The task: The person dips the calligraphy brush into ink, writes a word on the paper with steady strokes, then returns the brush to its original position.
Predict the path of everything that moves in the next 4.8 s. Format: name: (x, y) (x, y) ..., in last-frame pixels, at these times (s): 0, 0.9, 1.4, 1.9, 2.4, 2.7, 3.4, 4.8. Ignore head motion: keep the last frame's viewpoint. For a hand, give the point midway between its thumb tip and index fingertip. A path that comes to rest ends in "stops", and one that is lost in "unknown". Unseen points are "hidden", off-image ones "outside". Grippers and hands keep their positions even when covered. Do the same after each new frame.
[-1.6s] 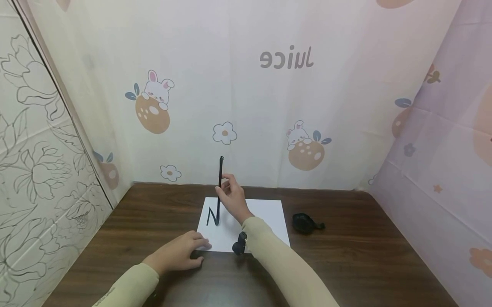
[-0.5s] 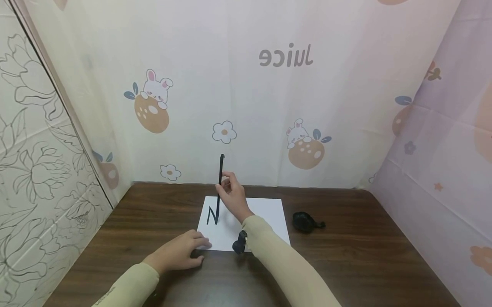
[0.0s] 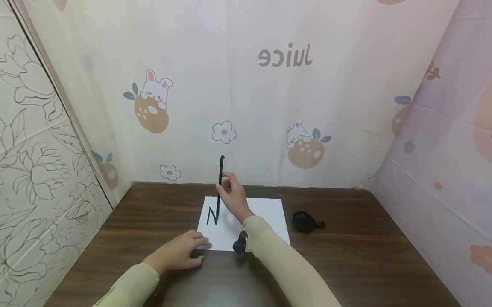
black calligraphy brush: (219, 188) (219, 188) (220, 187) (220, 186) (222, 185) (222, 186) (223, 185) (228, 180)
right hand: (225, 181) (225, 181) (226, 181) (226, 180) (228, 180) (228, 180) (229, 179) (233, 176)

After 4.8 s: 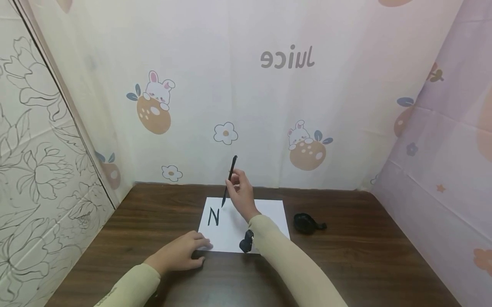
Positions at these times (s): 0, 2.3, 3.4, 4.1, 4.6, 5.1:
black calligraphy brush: (229, 181) (231, 186) (234, 189) stops

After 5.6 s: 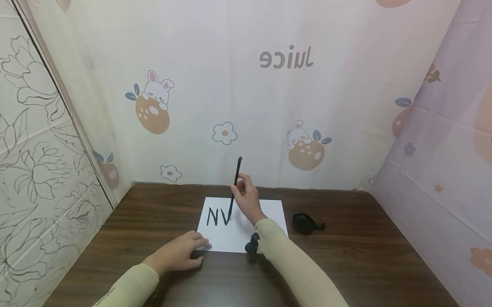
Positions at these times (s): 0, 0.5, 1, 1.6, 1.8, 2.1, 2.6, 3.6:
black calligraphy brush: (234, 188) (236, 187) (237, 185) (238, 184) (238, 184) (239, 183) (244, 180) (246, 183)
right hand: (240, 182) (241, 181) (243, 180) (244, 179) (244, 179) (245, 178) (250, 175) (252, 178)

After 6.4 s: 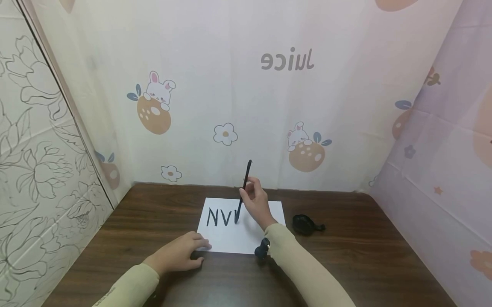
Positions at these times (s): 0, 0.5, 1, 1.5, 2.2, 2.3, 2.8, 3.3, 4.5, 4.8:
black calligraphy brush: (243, 191) (243, 193) (242, 193) (246, 188) (254, 181) (254, 181) (253, 183) (253, 184) (251, 189) (251, 190)
right hand: (249, 185) (248, 187) (248, 188) (253, 181) (261, 177) (261, 177) (261, 178) (260, 180) (258, 184) (257, 185)

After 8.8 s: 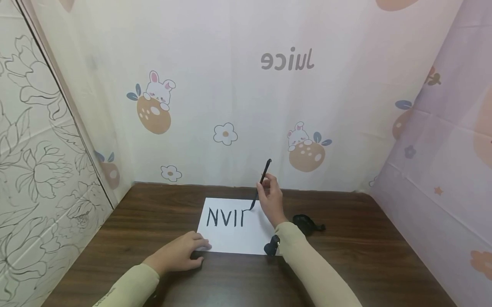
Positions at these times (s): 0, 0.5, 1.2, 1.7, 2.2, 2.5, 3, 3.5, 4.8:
black calligraphy brush: (261, 184) (261, 186) (260, 187) (259, 189) (257, 191) (256, 192) (254, 192) (253, 192) (266, 181)

